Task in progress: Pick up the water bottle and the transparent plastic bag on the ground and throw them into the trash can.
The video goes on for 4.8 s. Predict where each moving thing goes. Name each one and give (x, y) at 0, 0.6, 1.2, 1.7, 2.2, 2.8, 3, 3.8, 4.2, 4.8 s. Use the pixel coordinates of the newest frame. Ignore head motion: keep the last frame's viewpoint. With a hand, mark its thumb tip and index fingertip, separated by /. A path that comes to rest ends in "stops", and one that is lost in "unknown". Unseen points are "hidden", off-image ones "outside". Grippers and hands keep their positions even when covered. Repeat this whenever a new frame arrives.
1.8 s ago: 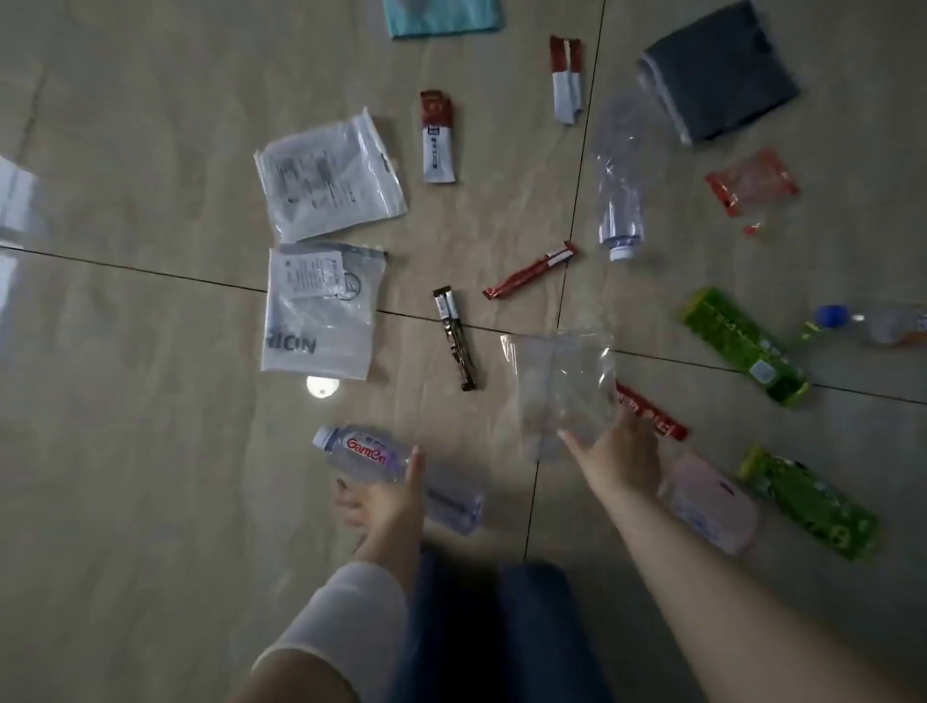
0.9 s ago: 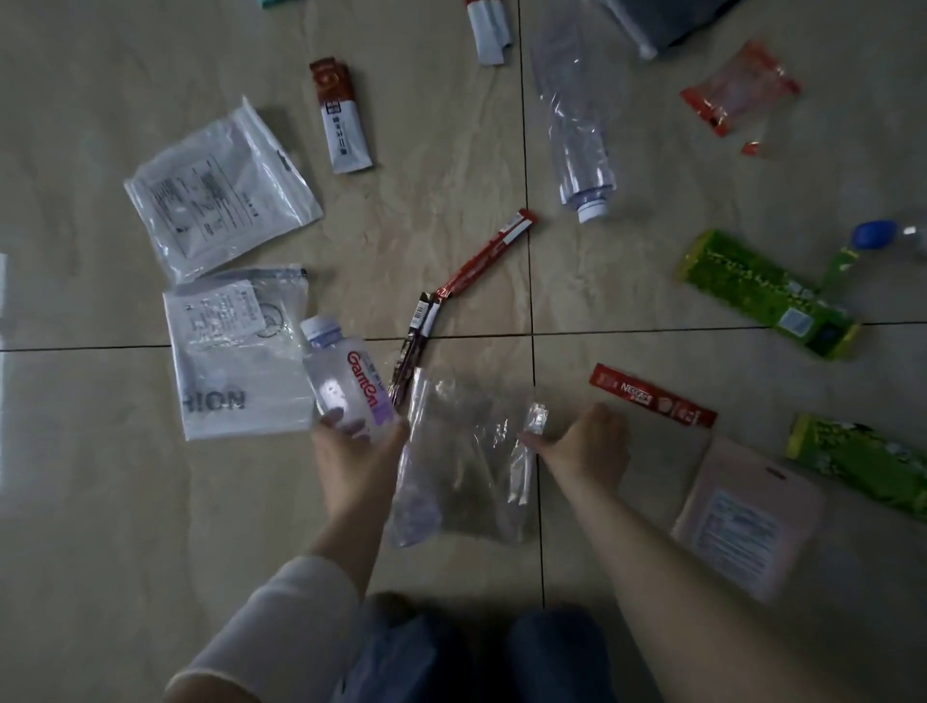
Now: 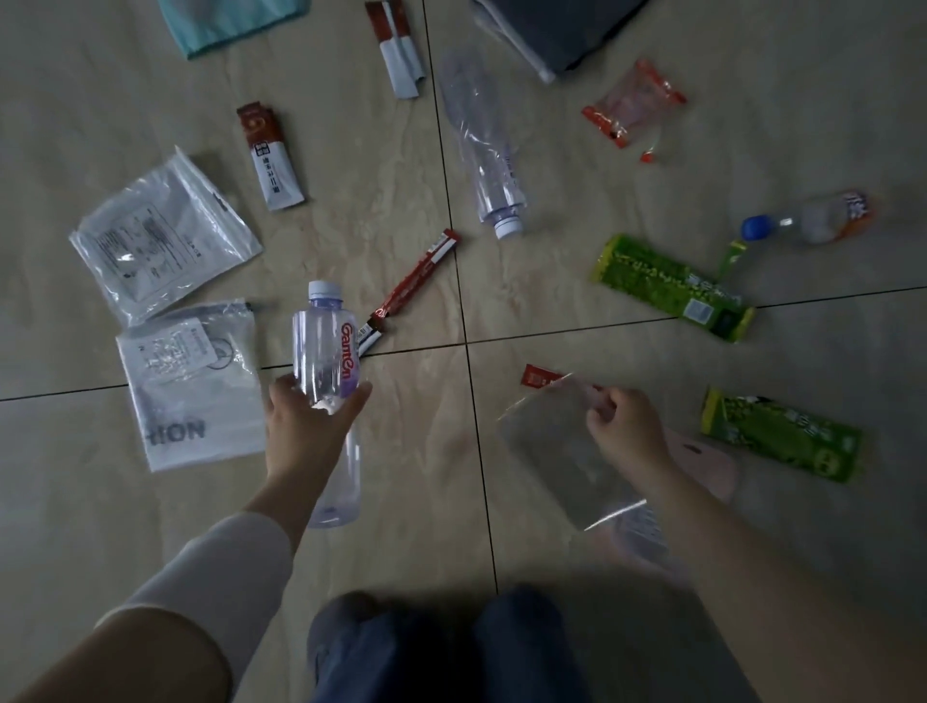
clear Ganten water bottle: (329, 399) (279, 417) (358, 386) (366, 374) (208, 421) outside hidden hidden hidden hidden
transparent plastic bag: (569, 449) (550, 430) (486, 356) (465, 327) (444, 338) (225, 258) outside hidden hidden hidden
red Nescafe stick wrapper: (572, 386) (546, 390) (454, 331) (427, 313) (405, 317) (273, 32) outside hidden hidden hidden
thin red stick wrapper: (416, 277) (416, 277) (416, 277) (416, 277) (374, 236) (209, 75) outside hidden hidden hidden
dark brown stick wrapper: (364, 342) (364, 342) (364, 342) (364, 342) (211, 424) hidden hidden hidden hidden hidden
left hand: (365, 385)/(303, 380) (314, 409)/(260, 398) (381, 401)/(320, 357) (388, 389)/(348, 354) (238, 419)/(191, 397) outside unknown
right hand: (590, 414)/(598, 408) (555, 406)/(570, 391) (487, 329)/(492, 313) (458, 313)/(459, 291) (414, 295)/(413, 295) (178, 186)/(264, 171) outside unknown

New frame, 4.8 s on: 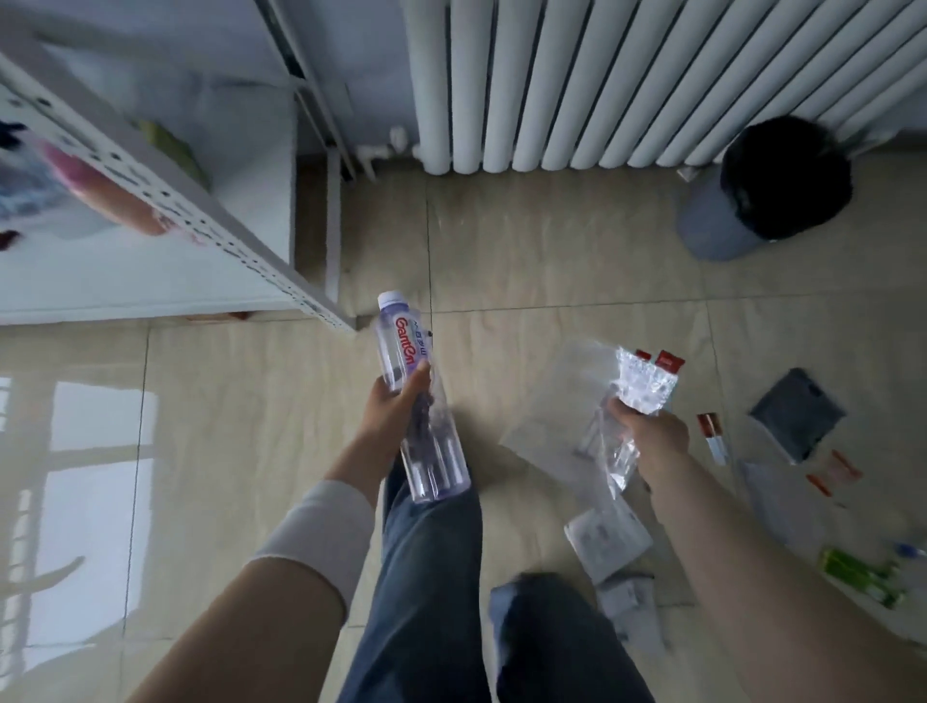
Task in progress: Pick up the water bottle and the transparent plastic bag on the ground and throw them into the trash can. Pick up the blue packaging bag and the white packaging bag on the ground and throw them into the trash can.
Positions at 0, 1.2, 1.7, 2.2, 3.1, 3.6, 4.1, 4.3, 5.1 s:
clear Ganten water bottle: (420, 399) (806, 39) (828, 103) (787, 175) hidden hidden hidden hidden hidden
transparent plastic bag: (579, 413) (895, 179) (852, 160) hidden hidden hidden hidden hidden hidden
red Nescafe stick wrapper: (653, 381) outside (913, 172) hidden hidden hidden hidden hidden hidden
thin red stick wrapper: (629, 377) outside hidden hidden hidden hidden hidden hidden hidden
light blue packaging bag: (628, 404) (628, 404) (628, 404) (628, 404) (628, 404) (628, 404) (629, 408) (634, 407) (676, 503)
left hand: (428, 364)/(431, 376) (855, 11)/(809, 33) (872, 95)/(837, 108) (796, 162)/(768, 157) (766, 301)/(784, 307) (656, 393)/(676, 385) (623, 405)/(616, 375) (631, 404)/(623, 391) (677, 494)/(675, 487)
right hand: (606, 398)/(622, 417) outside/(921, 208) (893, 161)/(885, 184) (812, 183)/(815, 209) (724, 353)/(748, 374) (617, 435)/(634, 460) (597, 454)/(607, 474) (606, 462)/(613, 486) (607, 543)/(578, 574)

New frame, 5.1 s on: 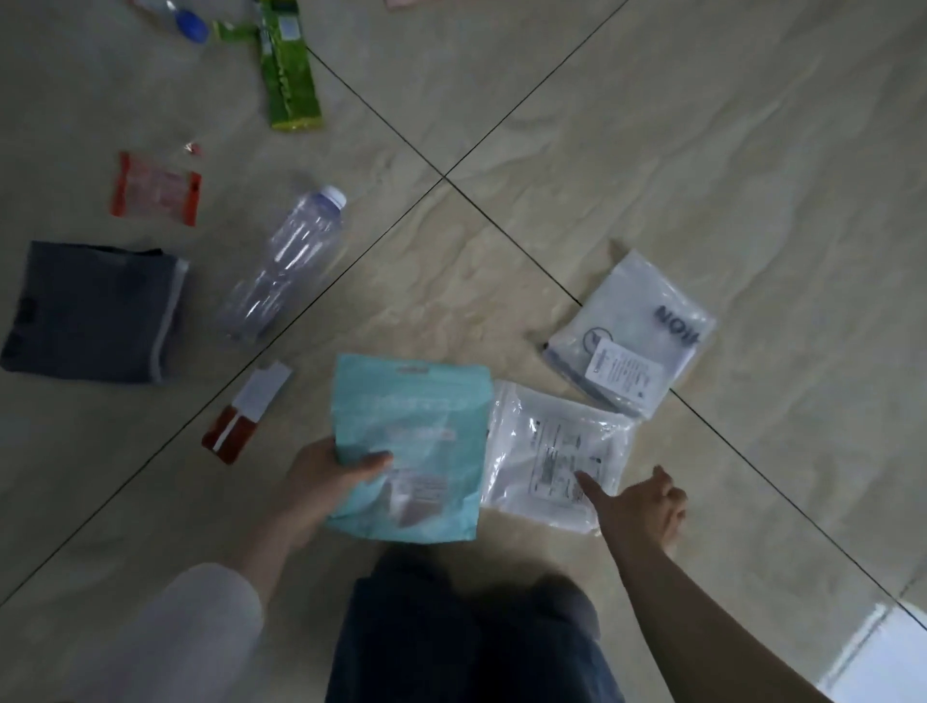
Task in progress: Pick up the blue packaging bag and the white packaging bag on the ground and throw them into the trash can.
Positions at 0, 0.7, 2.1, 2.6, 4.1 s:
light blue packaging bag: (411, 446) (444, 422) (283, 400) (290, 409) hidden
white printed packaging bag: (558, 457) (632, 446) (500, 392) (437, 374) outside
left hand: (393, 460)/(383, 460) (440, 423)/(414, 435) (259, 414)/(251, 414) (266, 422)/(258, 415) unknown
right hand: (572, 474)/(658, 473) (656, 441)/(671, 439) (470, 337)/(491, 317) (407, 333)/(415, 312) outside

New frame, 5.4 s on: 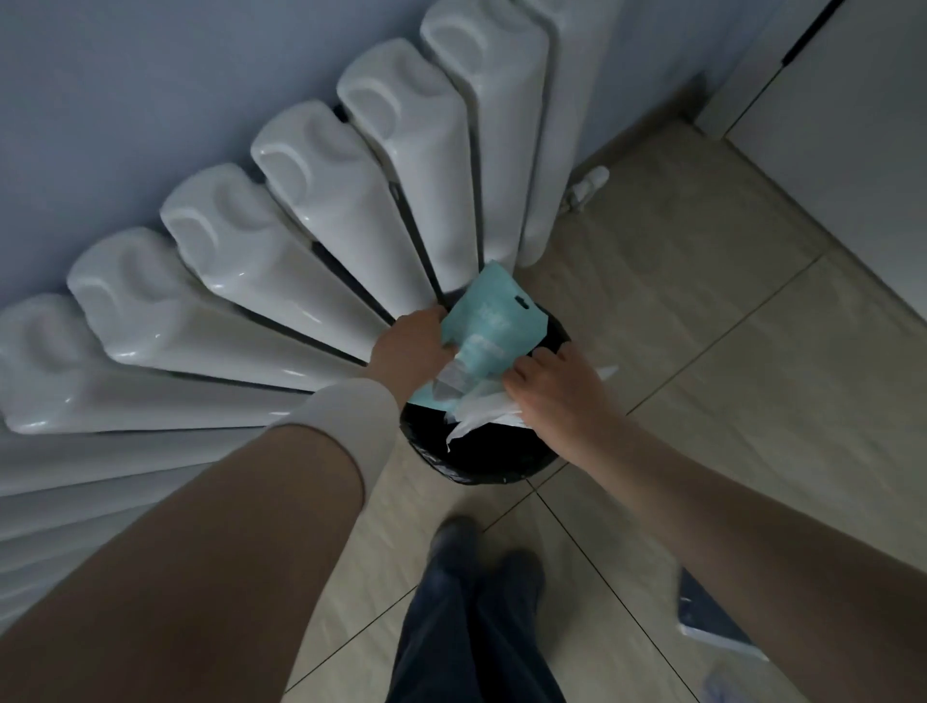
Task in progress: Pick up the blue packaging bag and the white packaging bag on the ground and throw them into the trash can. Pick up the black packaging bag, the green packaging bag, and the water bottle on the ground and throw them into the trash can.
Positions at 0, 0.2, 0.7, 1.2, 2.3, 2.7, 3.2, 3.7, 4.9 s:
white printed packaging bag: (495, 407) (490, 430) (491, 386) (496, 350) stops
black packaging bag: (710, 616) (710, 616) (710, 616) (710, 616) (710, 616) (710, 616) (710, 616) (747, 591) (823, 667)
left hand: (455, 340)/(445, 320) (467, 351)/(451, 329) (449, 336)/(434, 313) (466, 374)/(464, 338) outside outside/(825, 678) (720, 591)/(683, 534) (743, 605)/(727, 581) (819, 627)/(829, 599)
right hand: (548, 417)/(536, 405) (505, 409)/(505, 384) (511, 383)/(509, 364) (559, 438)/(589, 377) outside outside outside/(763, 697) outside outside

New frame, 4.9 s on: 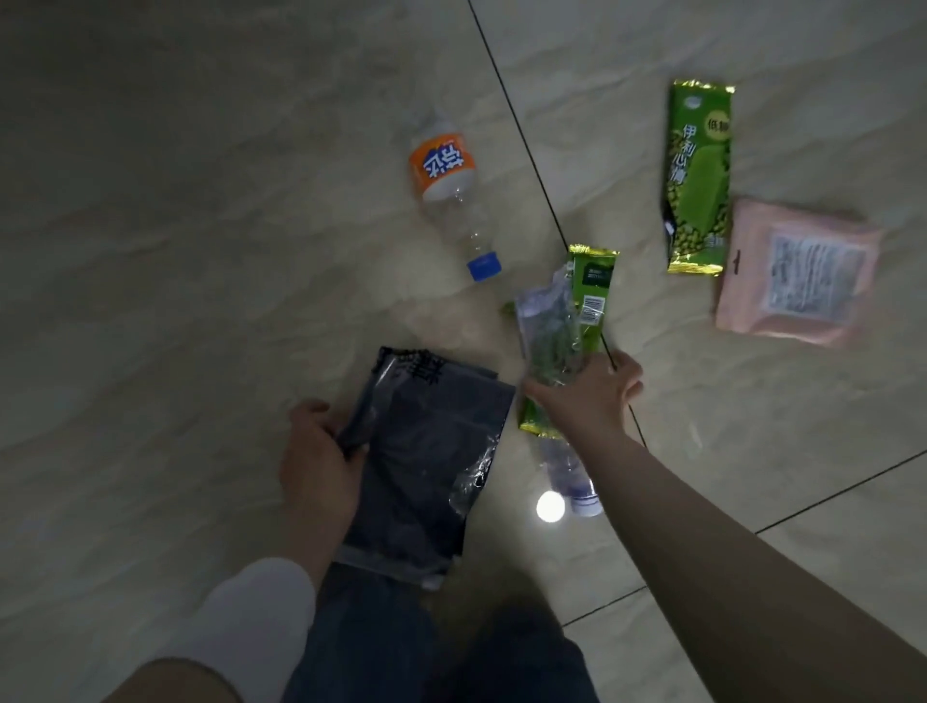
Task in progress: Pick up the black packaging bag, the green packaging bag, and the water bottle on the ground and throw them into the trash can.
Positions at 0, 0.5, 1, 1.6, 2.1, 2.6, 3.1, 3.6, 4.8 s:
black packaging bag: (422, 464) (395, 464) (404, 457) (150, 687) hidden hidden hidden hidden hidden
crumpled clear water bottle: (558, 384) (583, 398) (545, 381) (778, 656) hidden hidden hidden outside hidden
torn green ice cream wrapper: (577, 330) (547, 346) (580, 336) (693, 602) hidden hidden hidden hidden hidden
left hand: (361, 444)/(326, 409) (347, 451)/(331, 432) (354, 449)/(343, 434) (114, 652)/(122, 580) unknown
right hand: (524, 380)/(569, 363) (545, 372)/(595, 360) (512, 354)/(563, 360) (670, 584)/(767, 492) unknown

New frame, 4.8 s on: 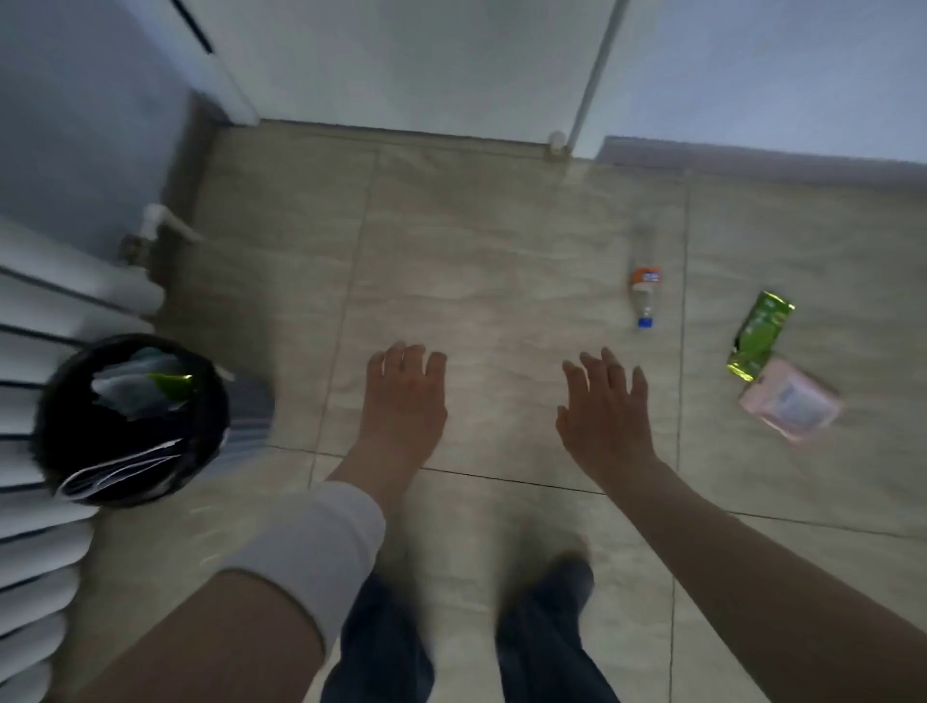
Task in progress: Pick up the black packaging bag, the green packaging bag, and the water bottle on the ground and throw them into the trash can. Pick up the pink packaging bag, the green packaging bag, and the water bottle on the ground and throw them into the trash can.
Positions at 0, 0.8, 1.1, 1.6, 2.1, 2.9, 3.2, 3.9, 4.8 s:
green ice cream wrapper: (760, 335) (760, 335) (760, 335) (760, 335) (760, 335) (766, 298) (749, 283) (755, 254) (424, 311)
pink packaging bag: (791, 399) (791, 399) (791, 399) (791, 399) (803, 406) (729, 331) (728, 318) (761, 311) (477, 396)
small Fanta bottle with blue cap: (645, 293) (645, 293) (645, 293) (645, 293) (645, 293) (645, 293) (645, 293) (666, 301) (369, 470)
left hand: (434, 389)/(440, 346) (830, 332)/(833, 309) (849, 335)/(846, 315) (779, 330)/(775, 313) (746, 328)/(748, 311) (687, 290)/(676, 260) (666, 286)/(627, 271) (695, 293)/(646, 303) (376, 456)/(346, 488)
right hand: (565, 403)/(568, 360) (900, 403)/outside (918, 403)/outside (807, 389)/(831, 362) (805, 393)/(805, 395) (744, 322)/(751, 327) (736, 313)/(743, 315) (764, 294)/(766, 293) (463, 372)/(487, 372)

